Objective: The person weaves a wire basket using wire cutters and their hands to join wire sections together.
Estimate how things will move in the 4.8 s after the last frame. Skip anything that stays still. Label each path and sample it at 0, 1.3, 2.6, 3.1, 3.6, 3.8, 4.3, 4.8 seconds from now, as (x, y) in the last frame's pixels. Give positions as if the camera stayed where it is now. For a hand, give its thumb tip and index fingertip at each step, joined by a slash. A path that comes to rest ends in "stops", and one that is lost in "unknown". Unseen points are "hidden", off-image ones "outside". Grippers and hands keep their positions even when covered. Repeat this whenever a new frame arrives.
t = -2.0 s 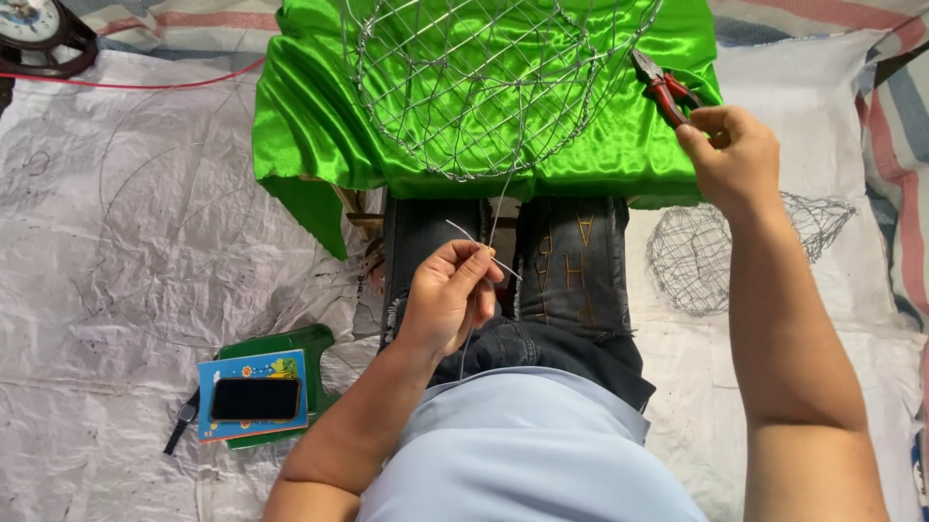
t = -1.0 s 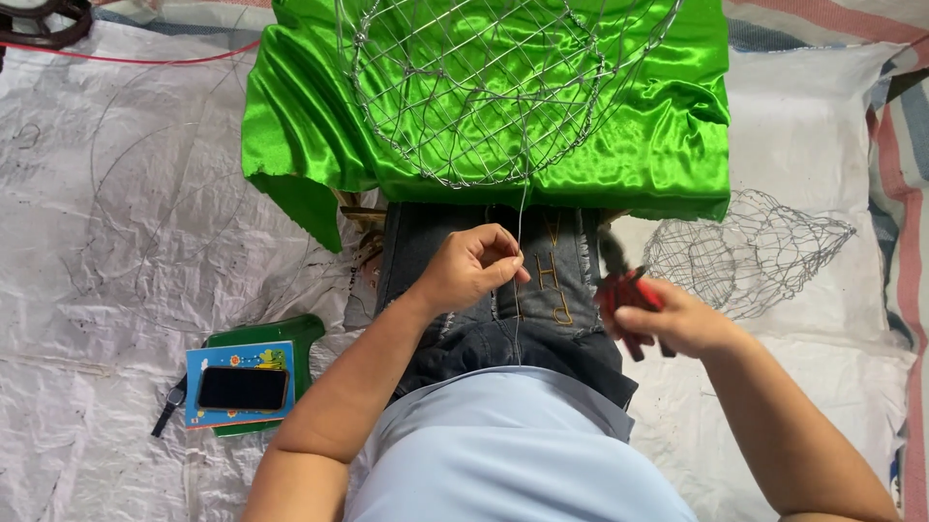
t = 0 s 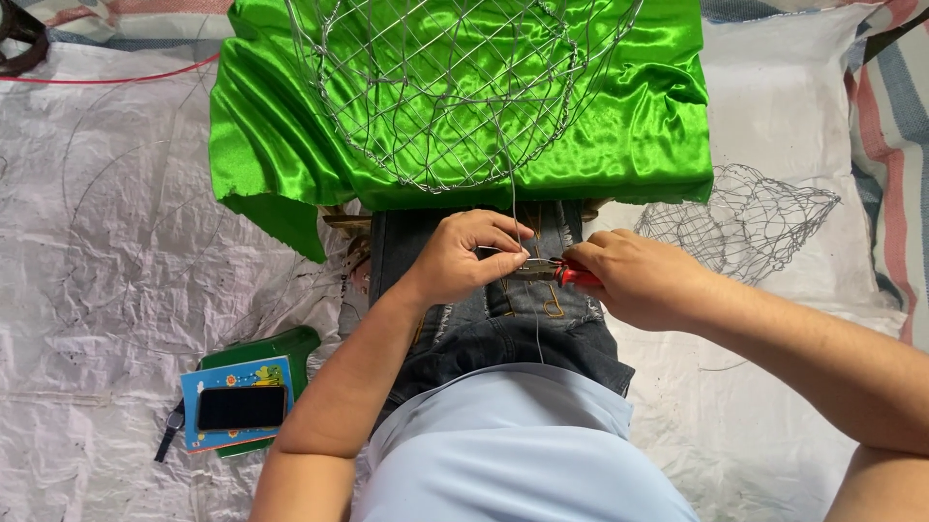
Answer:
red-handled pliers: (563, 271) (563, 264) (496, 226) (493, 232) (493, 228) (491, 229) (490, 231) (482, 234)
short wire piece: (528, 260) (536, 257) (471, 207) (457, 204) stops
left hand: (524, 258)/(522, 257) (526, 261)/(524, 256) (468, 214)/(469, 207) (451, 204)/(454, 208) stops
right hand: (577, 290)/(573, 262) (571, 287)/(583, 266) (523, 245)/(522, 219) (519, 248)/(520, 218) (520, 245)/(520, 216) (524, 241)/(519, 213) (510, 249)/(512, 213) (510, 247)/(505, 223)

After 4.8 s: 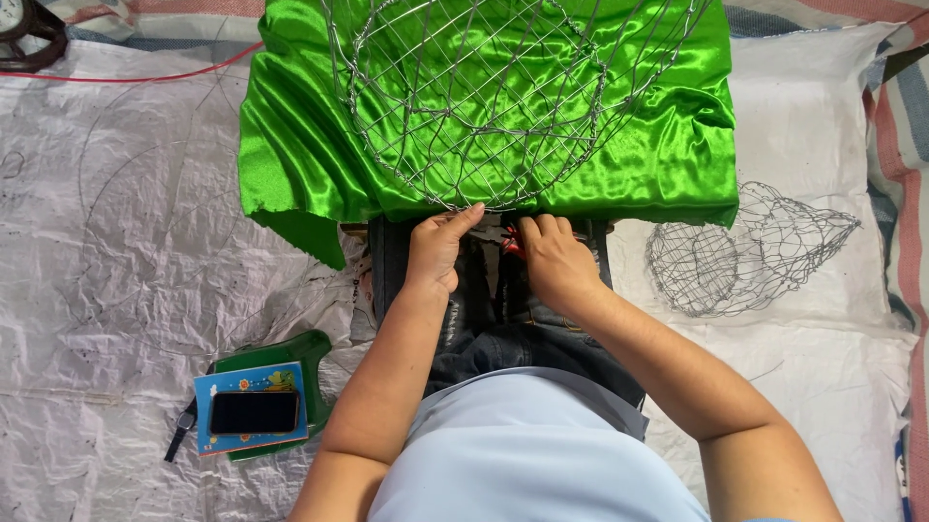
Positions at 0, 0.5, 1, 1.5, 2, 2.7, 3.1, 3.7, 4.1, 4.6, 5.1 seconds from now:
red-handled pliers: (509, 241) (506, 235) (508, 236) (521, 252) (543, 274) (544, 276) (544, 276) (547, 276) (551, 276) (682, 214) (532, 291)
short wire piece: (479, 210) (474, 218) (468, 226) (462, 234) (481, 245) (516, 243) (516, 245) (520, 251) hidden hidden hidden
left hand: (483, 208)/(476, 215) (487, 205)/(478, 213) (487, 207)/(477, 216) (468, 228)/(461, 234) (477, 248)/(487, 245) (526, 250)/(521, 251) (526, 250)/(521, 252) (528, 253)/(522, 255) (529, 250)/(523, 255) (522, 247)/(520, 250) (502, 241)/(500, 241)
right hand: (533, 253)/(529, 229) (532, 252)/(529, 230) (533, 254)/(528, 235) (552, 262)/(543, 244) (570, 280)/(564, 261) (573, 283)/(559, 254) (574, 279)/(554, 246) (568, 272)/(568, 266) (572, 270)/(569, 267) (682, 228)/(691, 230) (539, 286)/(542, 273)

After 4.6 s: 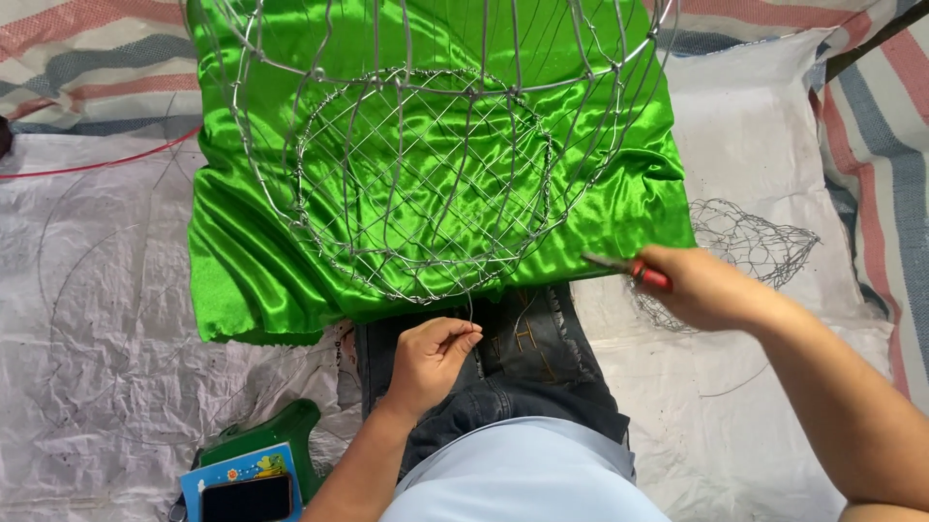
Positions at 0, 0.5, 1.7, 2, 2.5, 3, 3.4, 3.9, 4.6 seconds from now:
red-handled pliers: (636, 270) (500, 354) (658, 228) (700, 139) (723, 89) outside outside (562, 183) (536, 206)
large wire basket: (428, 145) (428, 145) (428, 145) (445, 153) (414, 126) (411, 76) (415, 84) (404, 85) (404, 85)
left hand: (478, 331)/(477, 333) (458, 326)/(456, 326) (449, 341)/(447, 341) (445, 332)/(445, 329) (436, 342)/(439, 328) (448, 293)/(447, 278) (467, 285)/(466, 282) (477, 291)/(477, 288) (455, 274)/(455, 271)
right hand: (638, 285)/(648, 285) (507, 350)/(509, 336) (645, 229)/(645, 219) (637, 152)/(649, 149) (642, 113)/(664, 84) outside outside (553, 209)/(572, 173) (527, 226)/(534, 193)

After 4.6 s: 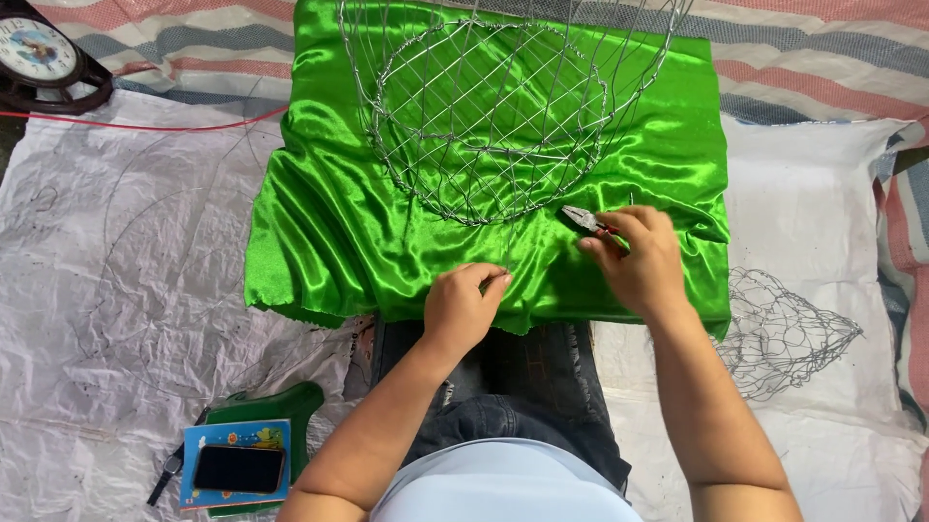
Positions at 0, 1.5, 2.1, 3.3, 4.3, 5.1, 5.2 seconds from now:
red-handled pliers: (598, 229) (616, 238) stops
large wire basket: (493, 99) (499, 78) (497, 88) (495, 83) (464, 94) (481, 83) (488, 80)
left hand: (505, 280)/(504, 277) (491, 163)/(481, 189) (460, 179)/(459, 171) (493, 216)/(499, 212) (431, 218)/(430, 196) (468, 201)/(464, 202) (478, 190)/(475, 192)
right hand: (581, 248)/(594, 218) (519, 203)/(514, 197) (504, 204)/(506, 203) (500, 224)/(502, 219) (451, 257)/(448, 253) (478, 231)/(471, 223) (488, 217)/(484, 208)

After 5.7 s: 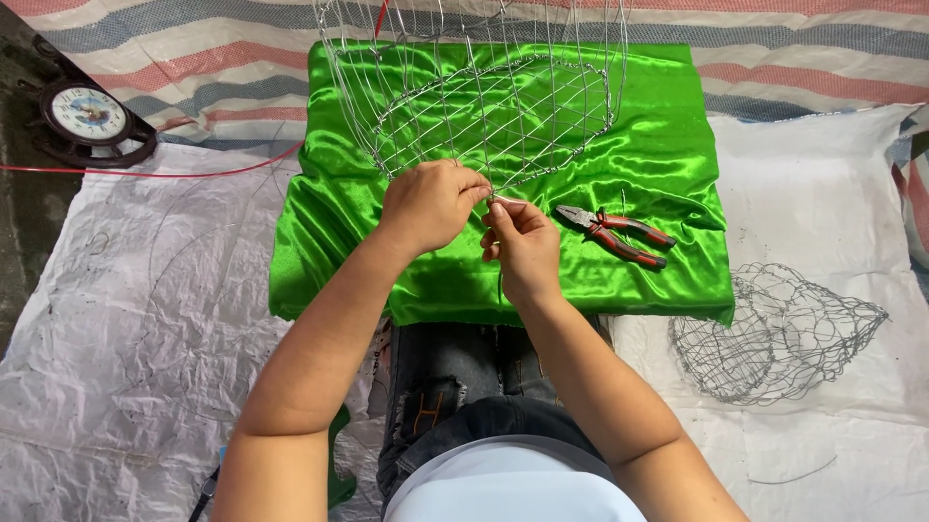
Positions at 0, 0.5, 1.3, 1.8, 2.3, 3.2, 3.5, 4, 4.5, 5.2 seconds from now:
left hand: (482, 188)/(484, 191) (480, 193)/(485, 195) (475, 196)/(481, 207) (478, 218)/(484, 200) (490, 183)/(471, 212) (480, 204)/(494, 200) (477, 202)/(494, 202) (480, 206)/(487, 212) (495, 192)/(481, 217) (489, 229)/(487, 225)
right hand: (495, 207)/(491, 204) (497, 209)/(500, 203) (497, 207)/(496, 194) (496, 209)/(495, 195) (498, 210)/(498, 194) (500, 209)/(501, 193) (501, 210)/(502, 194) (500, 211)/(501, 197) (499, 210)/(499, 196) (494, 236)/(493, 223)

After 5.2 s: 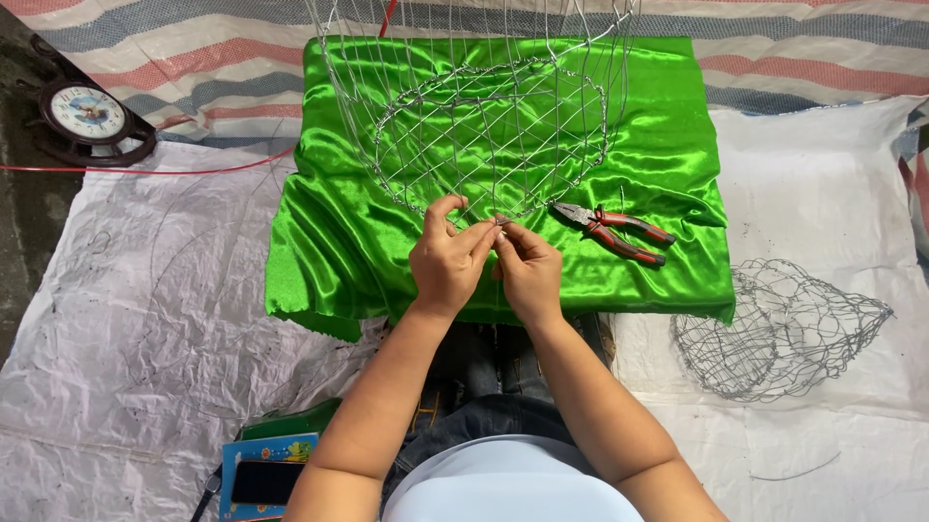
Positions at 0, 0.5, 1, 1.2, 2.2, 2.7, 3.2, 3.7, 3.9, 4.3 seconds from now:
large wire basket: (483, 104) (473, 118) (462, 142) (461, 144) (471, 146) (471, 154) stops
left hand: (492, 228)/(490, 224) (494, 249)/(490, 252) (480, 293)/(478, 298) (479, 303)/(476, 308) (487, 314)/(474, 327) (485, 314)/(471, 339) (481, 305)/(472, 341) (479, 304)/(479, 343) stops
right hand: (497, 235)/(496, 222) (497, 254)/(494, 245) (484, 305)/(480, 297) (482, 319)/(478, 311) (480, 332)/(481, 330) (481, 340)/(480, 329) (483, 339)/(483, 317) (475, 337)/(476, 317) (474, 342)/(480, 319) (478, 339)/(489, 323)

